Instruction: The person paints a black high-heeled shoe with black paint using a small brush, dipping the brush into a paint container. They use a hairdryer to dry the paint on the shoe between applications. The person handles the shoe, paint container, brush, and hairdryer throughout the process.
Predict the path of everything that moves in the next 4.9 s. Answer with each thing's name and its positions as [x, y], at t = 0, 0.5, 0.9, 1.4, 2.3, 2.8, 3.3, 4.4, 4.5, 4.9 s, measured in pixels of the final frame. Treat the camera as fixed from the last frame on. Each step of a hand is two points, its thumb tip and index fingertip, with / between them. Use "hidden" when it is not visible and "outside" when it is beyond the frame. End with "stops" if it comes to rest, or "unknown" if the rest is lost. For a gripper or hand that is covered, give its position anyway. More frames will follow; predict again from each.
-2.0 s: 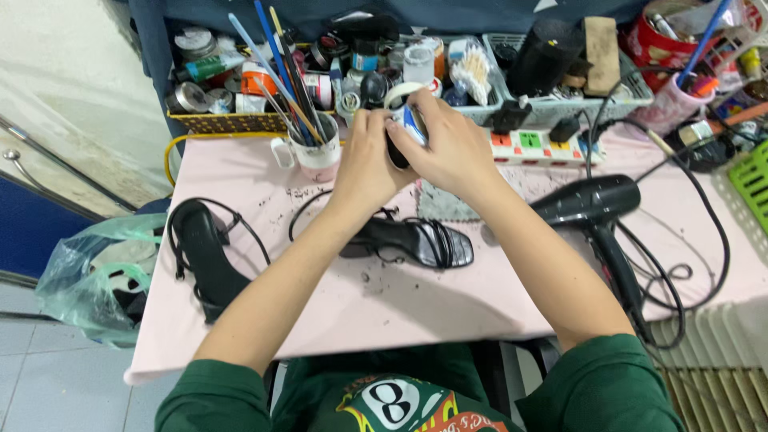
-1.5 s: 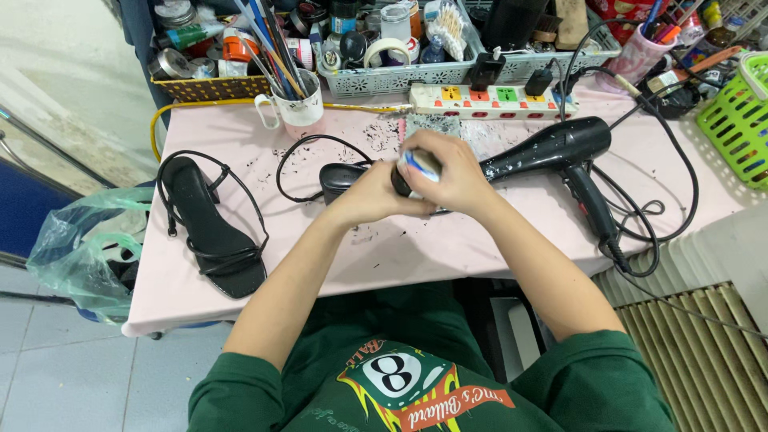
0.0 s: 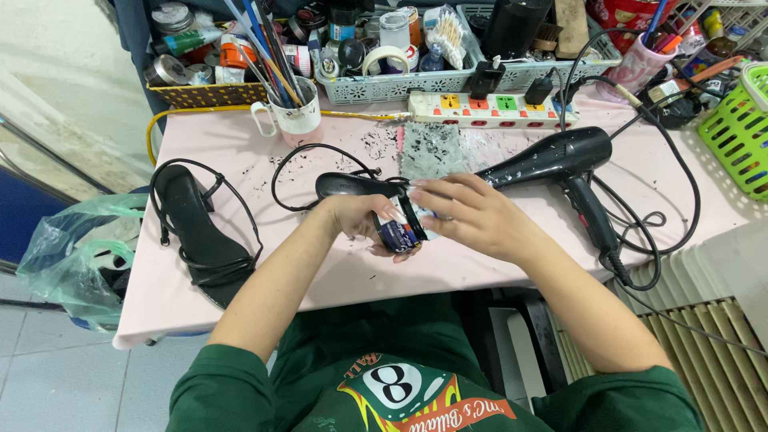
small jar of black paint: [395, 235] [396, 151] [385, 148] [373, 152] [370, 139] stops
round paint jar lid: [412, 217] [476, 146] [442, 150] [463, 136] [472, 138] stops
small clear-handled paintbrush: [258, 74] [258, 74] [258, 74] [258, 74] [258, 74] [258, 74] [258, 74] [258, 74] [258, 74] [245, 56]
long paintbrush with light blue and wooden handle: [266, 58] [266, 58] [266, 58] [266, 58] [266, 58] [266, 58] [299, 5] [293, 13] [283, 14] [264, 15]
bunch of assorted paintbrushes: [278, 56] [278, 56] [278, 56] [278, 56] [278, 56] [278, 56] [278, 56] [278, 56] [278, 56] [260, 38]
left hand: [390, 215]/[408, 250] [407, 189]/[401, 127] [380, 180]/[379, 130] [372, 181]/[364, 121] [356, 161]/[327, 98] [309, 128]/[284, 99] [298, 130]/[294, 109] [290, 126]/[281, 104] [289, 125]/[277, 104] [288, 80]/[241, 51]
right hand: [440, 229]/[429, 218] [459, 170]/[505, 104] [435, 175]/[451, 108] [457, 163]/[465, 99] [506, 158]/[507, 139] [347, 113]/[345, 95] [299, 27]/[312, 24] [292, 48]/[306, 32] [288, 50]/[301, 26] [285, 52]/[288, 42]

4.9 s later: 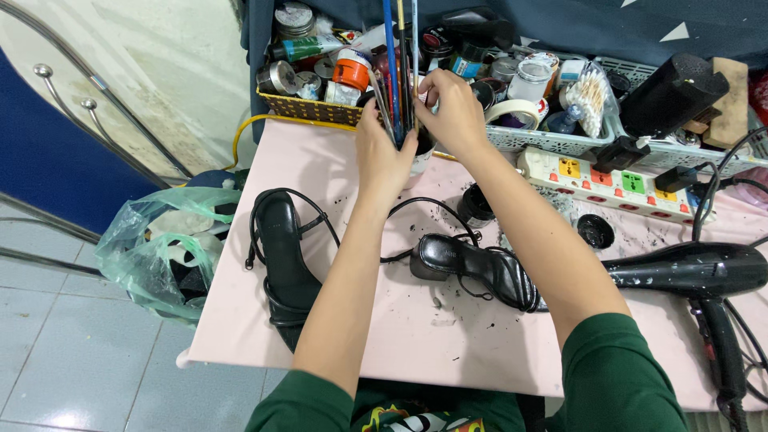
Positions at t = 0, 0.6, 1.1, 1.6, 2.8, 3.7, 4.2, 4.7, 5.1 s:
small jar of black paint: [475, 206] [475, 206] [475, 206] [475, 206] [475, 206] [479, 209] [492, 200] stops
small clear-handled paintbrush: [379, 101] [413, 116] [415, 118] hidden hidden [601, 232] [614, 234] [628, 236] [631, 265]
long paintbrush with light blue and wooden handle: [415, 66] [416, 84] stops
bunch of assorted paintbrushes: [396, 82] [385, 79] [385, 79] [385, 79] [381, 99] stops
left hand: [414, 132]/[375, 94] [407, 130]/[394, 109] [404, 129]/[391, 113] [402, 128]/[393, 110] [467, 203]/[459, 181] [470, 237]/[471, 197] [483, 225]/[492, 177] [483, 225]/[494, 178] [485, 229]/[499, 180]
right hand: [417, 101]/[425, 92] [411, 118]/[417, 112] [409, 107]/[415, 100] [450, 83]/[458, 81] [592, 202]/[596, 209] [594, 224]/[597, 227] [581, 237]/[584, 240] [628, 219]/[620, 236] [640, 261]/[629, 255]

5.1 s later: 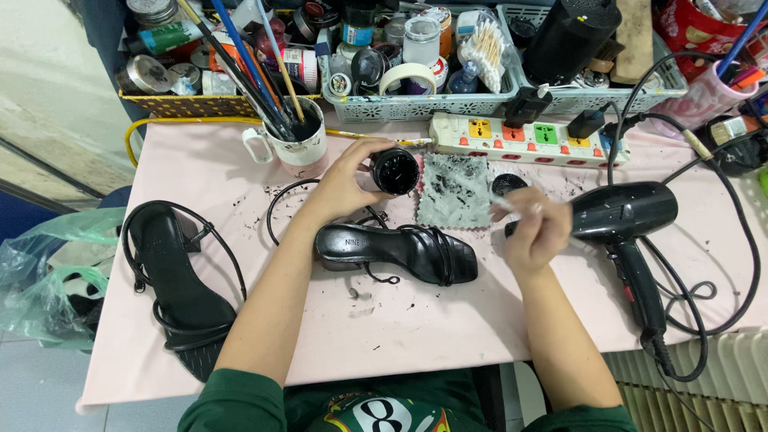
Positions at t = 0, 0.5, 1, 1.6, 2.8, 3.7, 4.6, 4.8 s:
small jar of black paint: [394, 172] [396, 178] [396, 176] [378, 171] stops
round paint jar lid: [508, 188] [508, 188] [508, 188] [508, 188] [505, 175] [447, 197] stops
small clear-handled paintbrush: [526, 214] [446, 221] [538, 211] [557, 188] [572, 184] [525, 201] [505, 204] [509, 201]
left hand: [391, 200]/[393, 145] [391, 208]/[398, 151] [389, 205]/[395, 150] [384, 200]/[366, 144] [496, 197]/[499, 143] [437, 222]/[436, 160] [349, 235]/[343, 217] [364, 242]/[350, 215]
right hand: [534, 207]/[526, 203] [442, 218]/[445, 216] [550, 202]/[537, 206] [566, 174]/[564, 183] [590, 171]/[581, 184] [508, 192]/[504, 199] [507, 194]/[507, 202] [511, 189]/[509, 199]

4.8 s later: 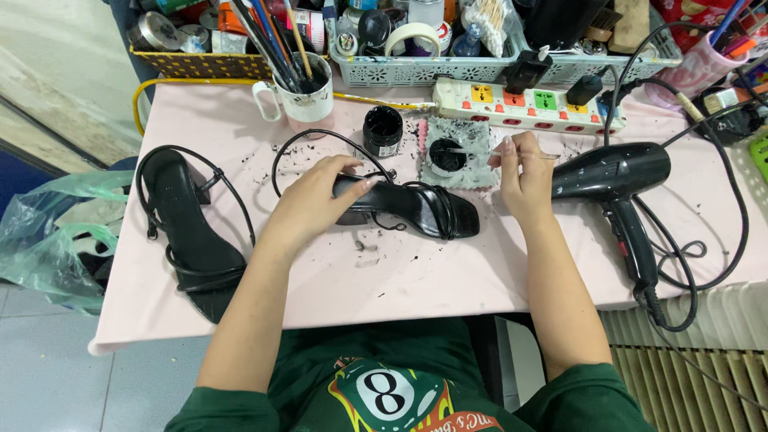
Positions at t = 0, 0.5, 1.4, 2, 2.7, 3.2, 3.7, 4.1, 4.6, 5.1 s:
small clear-handled paintbrush: [504, 154] [516, 154] [509, 154] [568, 181] [452, 243] [451, 250] [449, 250] [447, 255] [430, 260] [441, 261]
left hand: [367, 187]/[354, 164] [377, 258]/[379, 237] [366, 254]/[365, 245] stops
right hand: [506, 141]/[505, 153] [521, 139]/[507, 148] [515, 138]/[503, 154] [540, 165]/[545, 173] [447, 235]/[451, 236] [447, 236]/[443, 240] [443, 237]/[447, 241] [439, 239]/[442, 243] [418, 248]/[426, 254] [432, 239]/[439, 250]

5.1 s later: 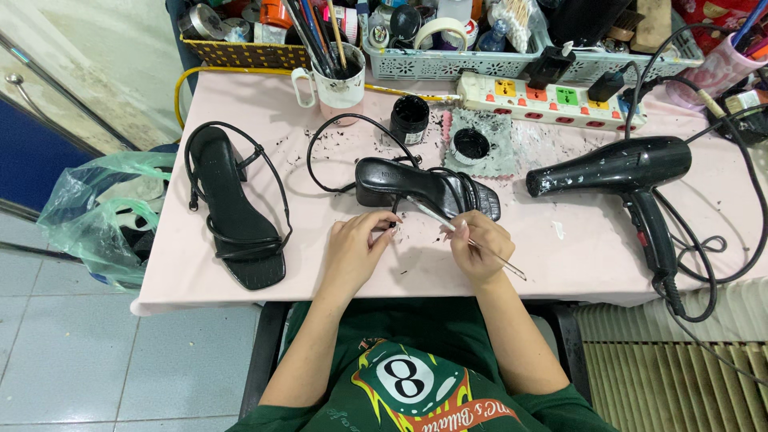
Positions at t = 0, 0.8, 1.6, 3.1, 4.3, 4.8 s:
small clear-handled paintbrush: [467, 238] [480, 235] [482, 248] [488, 248] [467, 246] [460, 242]
right hand: [459, 217]/[465, 227] [480, 216]/[481, 226] [478, 227]/[480, 243] [483, 239]/[495, 241] [458, 240]/[467, 240] [453, 238]/[461, 237]

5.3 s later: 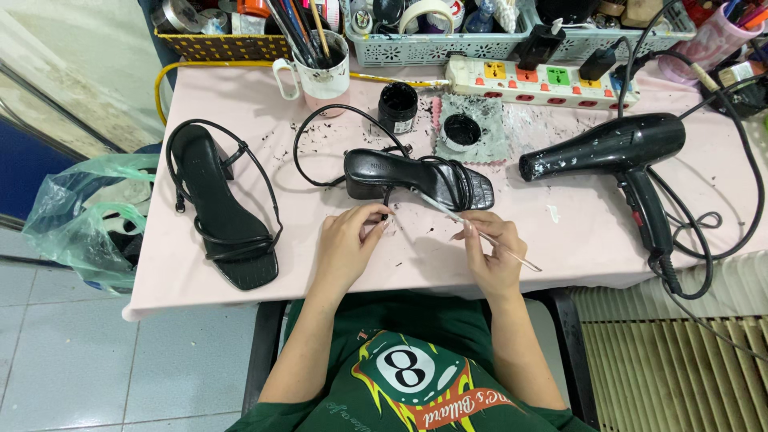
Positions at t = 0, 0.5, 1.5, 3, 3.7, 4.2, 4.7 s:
small clear-handled paintbrush: [476, 229] [484, 231] [500, 227] [449, 219] [465, 224] [478, 224] [460, 238]
right hand: [467, 225]/[478, 225] [476, 224]/[483, 228] [494, 212]/[502, 220] [437, 211]/[449, 214] [451, 212]/[464, 217] [467, 213]/[477, 218] [448, 224]/[457, 227]

